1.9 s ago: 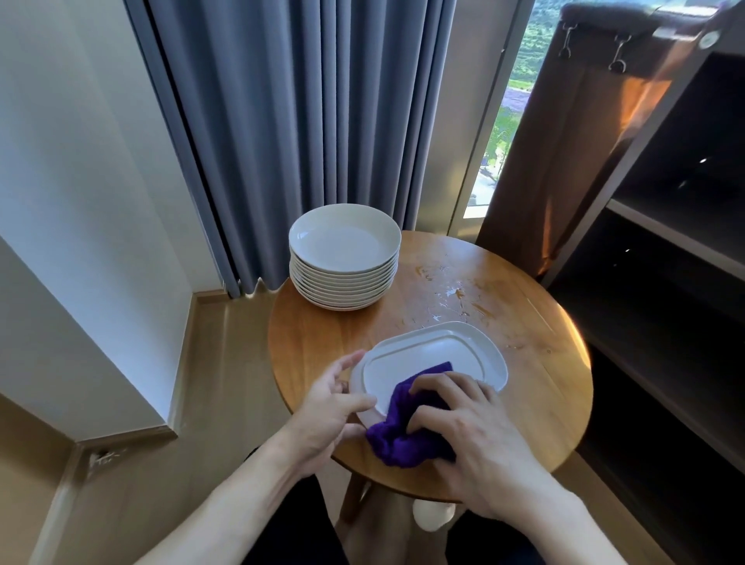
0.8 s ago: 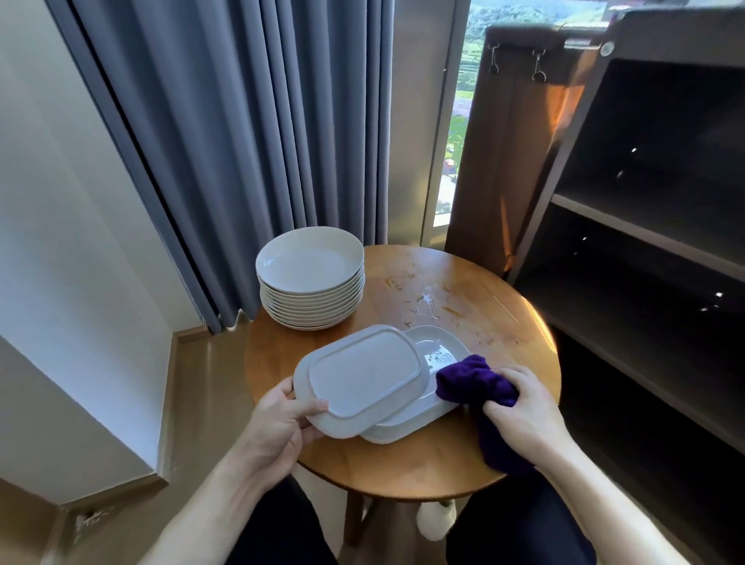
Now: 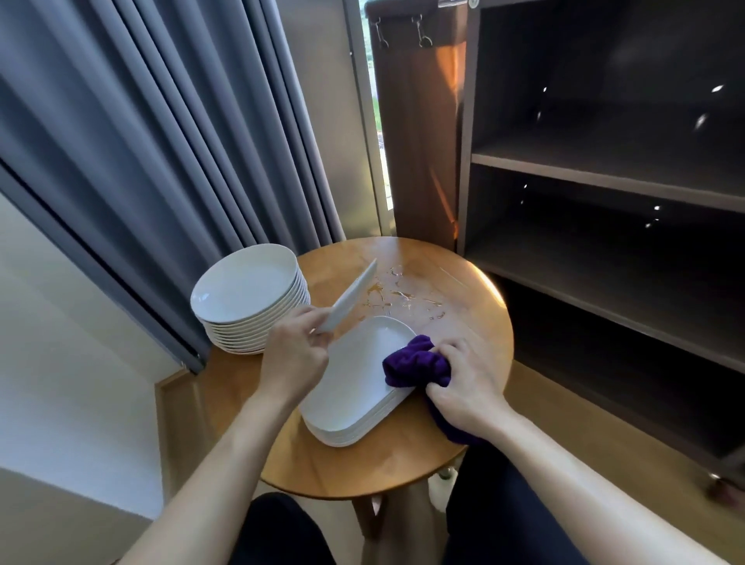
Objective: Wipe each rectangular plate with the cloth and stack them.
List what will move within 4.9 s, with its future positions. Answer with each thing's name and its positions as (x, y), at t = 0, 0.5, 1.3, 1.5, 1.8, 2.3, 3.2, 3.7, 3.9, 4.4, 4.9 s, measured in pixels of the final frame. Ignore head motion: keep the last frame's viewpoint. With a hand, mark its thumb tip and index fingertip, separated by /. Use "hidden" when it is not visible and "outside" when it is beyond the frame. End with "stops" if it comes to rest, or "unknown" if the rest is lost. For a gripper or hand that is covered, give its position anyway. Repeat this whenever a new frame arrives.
purple cloth: (418, 369) (416, 370) (419, 366) (423, 357) (388, 334) (409, 342) (406, 346) (430, 360) (392, 373) (370, 362) (448, 371)
left hand: (325, 332)/(340, 314) (333, 313)/(349, 314) (360, 408)/(295, 363) (356, 410)/(302, 364) (361, 421)/(305, 371) (375, 457)/(310, 377) (370, 451)/(304, 376) (370, 452)/(313, 376) (370, 451)/(307, 375) (369, 450)/(309, 374) (368, 456)/(309, 378)
right hand: (426, 384)/(424, 363) (424, 384)/(422, 363) (427, 384)/(424, 371) (433, 364)/(425, 352) (401, 341)/(388, 316) (362, 364)/(376, 347) (350, 353)/(370, 344) (354, 401)/(382, 403) (317, 426)/(345, 422) (316, 379)/(340, 373) (368, 378)/(395, 375)

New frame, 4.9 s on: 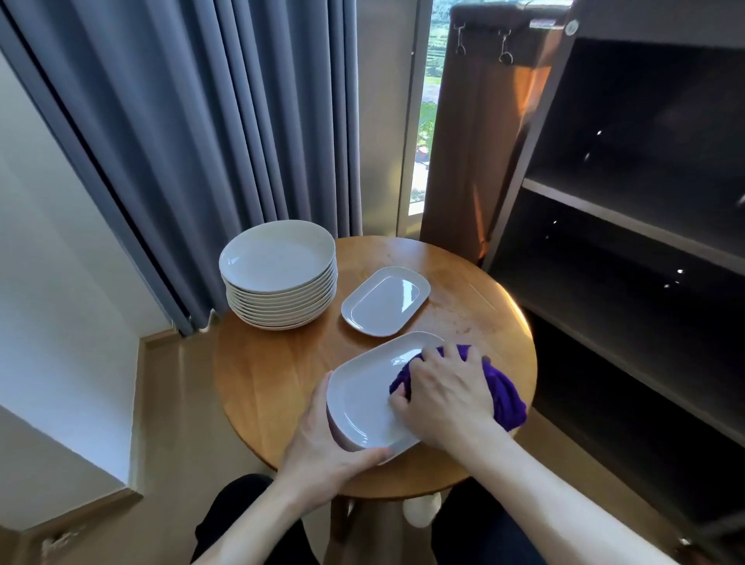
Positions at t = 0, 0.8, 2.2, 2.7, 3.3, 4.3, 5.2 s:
purple cloth: (483, 390) (465, 408) (507, 402) (502, 405) (441, 399) (433, 376) (448, 378)
white rectangular plate: (390, 391) (390, 391) (413, 375) (395, 401) (387, 398) (375, 391) (382, 393)
left hand: (396, 461)/(344, 367) (387, 461)/(366, 406) (362, 374)/(371, 400) (338, 399)/(360, 401) (361, 439)/(337, 392) (345, 419)/(325, 379) (346, 419)/(321, 375)
right hand: (400, 379)/(424, 383) (477, 382)/(477, 409) (517, 358)/(525, 394) (513, 361)/(520, 394) (455, 373)/(438, 389) (412, 330)/(410, 321) (418, 331)/(423, 339)

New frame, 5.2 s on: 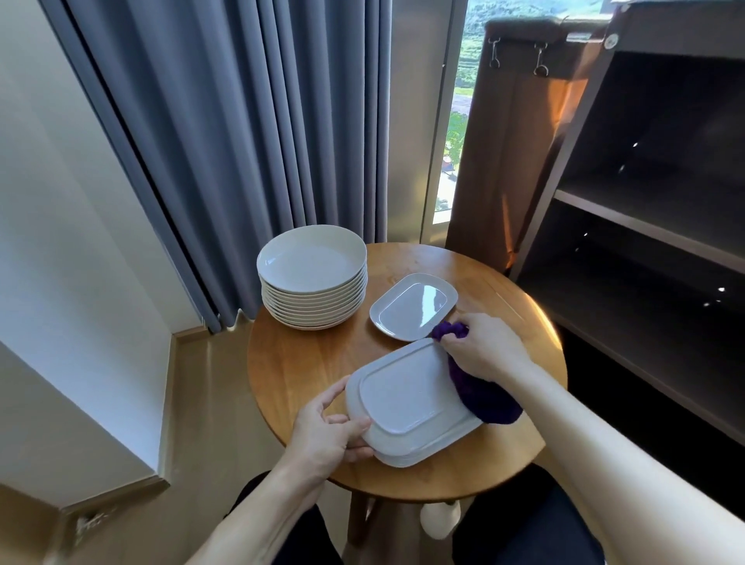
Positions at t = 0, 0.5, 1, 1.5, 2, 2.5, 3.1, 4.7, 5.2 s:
purple cloth: (475, 384) (420, 412) (405, 425) (481, 396) (440, 410) (489, 410) (491, 408) (485, 403) (455, 406)
white rectangular plate: (410, 396) (410, 390) (413, 388) (407, 396) (402, 395) (393, 390) (424, 306) (414, 304) (414, 304)
left hand: (374, 419)/(350, 376) (376, 413)/(352, 369) (340, 370)/(372, 377) (374, 412)/(352, 389) (368, 410)/(355, 395) (354, 408)/(348, 385) (399, 329)/(411, 311) (394, 354)/(392, 336) (425, 456)/(361, 365)
right hand: (445, 337)/(450, 345) (399, 432)/(418, 419) (342, 387)/(352, 371) (459, 341)/(465, 347) (441, 431)/(428, 400) (483, 402)/(475, 389) (487, 399)/(477, 384) (476, 399)/(474, 386) (438, 402)/(453, 408)

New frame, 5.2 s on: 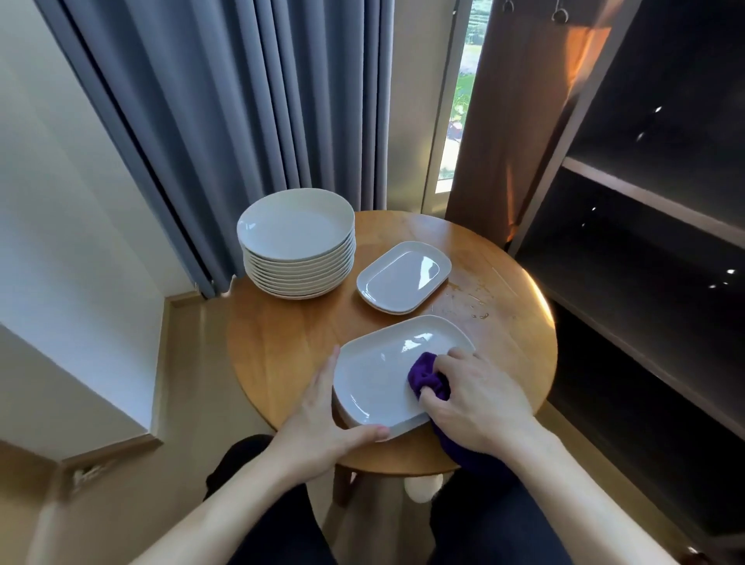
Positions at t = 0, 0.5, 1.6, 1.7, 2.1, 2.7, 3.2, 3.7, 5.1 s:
purple cloth: (433, 384) (396, 426) (447, 434) (431, 437) (416, 329) (404, 362) (429, 345) (400, 342) (430, 394)
left hand: (395, 436)/(338, 340) (363, 431)/(335, 350) (386, 434)/(337, 345) stops
right hand: (415, 380)/(431, 386) (335, 382)/(358, 388) (386, 385)/(402, 385) (369, 387)/(390, 399) (396, 282)/(410, 288) (403, 388)/(404, 327) (417, 367)/(438, 327) (374, 337)/(392, 327) (426, 380)/(443, 365)

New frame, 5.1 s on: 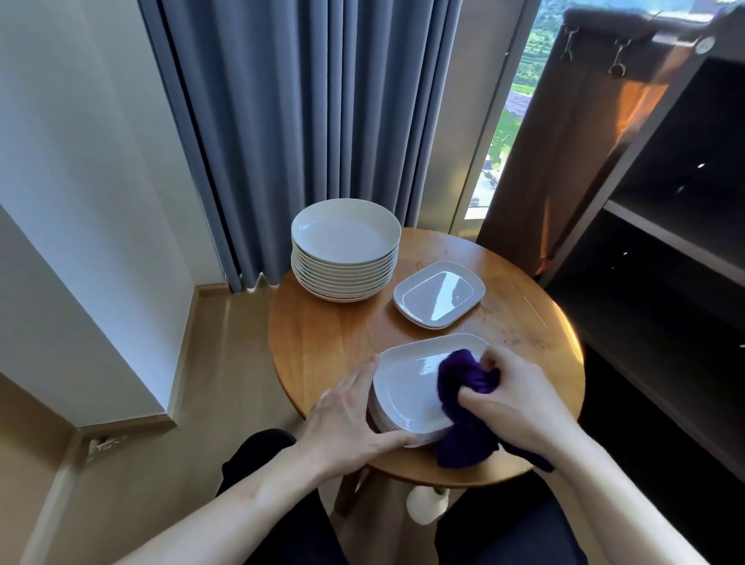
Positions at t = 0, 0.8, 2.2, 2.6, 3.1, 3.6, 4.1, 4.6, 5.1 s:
purple cloth: (468, 405) (514, 431) (520, 425) (523, 419) (466, 373) (391, 375) (437, 374) (476, 377) (398, 390)
white rectangular plate: (428, 382) (428, 382) (414, 375) (426, 387) (418, 384) (429, 377) (416, 386) (422, 379) (429, 377)
left hand: (421, 436)/(375, 347) (399, 451)/(389, 413) (369, 352)/(379, 374) (402, 428)/(369, 349) (399, 422)/(368, 345) (396, 417)/(385, 351) (399, 421)/(369, 343) (399, 415)/(368, 340) (383, 353)/(389, 341)
right hand: (465, 392)/(483, 380) (518, 395)/(528, 398) (530, 387)/(536, 390) (536, 377)/(541, 382) (459, 347)/(475, 332) (370, 386)/(380, 345) (422, 319)/(433, 320) (466, 364)/(501, 344) (382, 403)/(417, 345)

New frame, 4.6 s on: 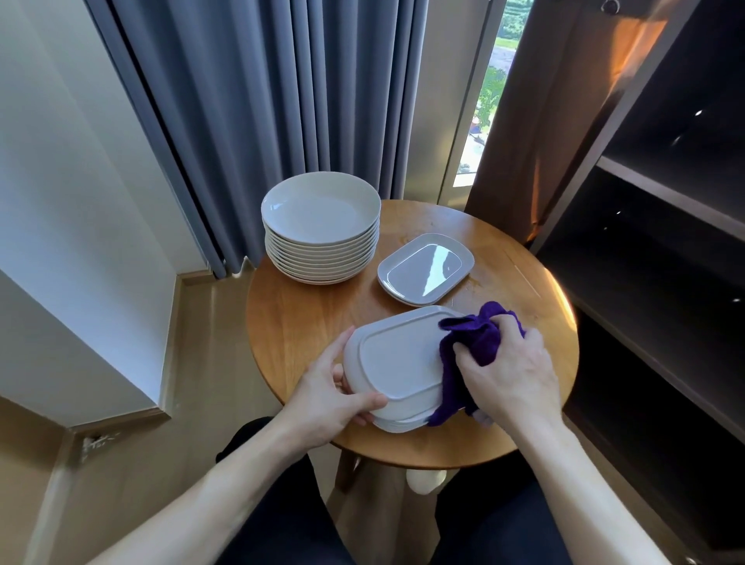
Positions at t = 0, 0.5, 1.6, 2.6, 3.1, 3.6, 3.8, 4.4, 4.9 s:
purple cloth: (466, 355) (383, 376) (445, 357) (486, 378) (498, 379) stops
white rectangular plate: (410, 361) (415, 360) (412, 370) (418, 372) (419, 371) (414, 343) (406, 346) (412, 295) (408, 273)
left hand: (386, 401)/(350, 324) (362, 340)/(372, 324) (395, 412)/(358, 339) (402, 438)/(378, 333) (366, 396)/(391, 358) (370, 343)/(388, 353) (364, 367)/(375, 349) (384, 318)/(393, 309) (396, 293)/(385, 287)
right hand: (455, 343)/(491, 319) (365, 391)/(401, 328) (431, 369)/(460, 324) (487, 375)/(507, 351) (504, 372)/(523, 350) (507, 381)/(525, 357) (508, 381)/(527, 351) (508, 383)/(525, 363) (511, 383)/(526, 362)

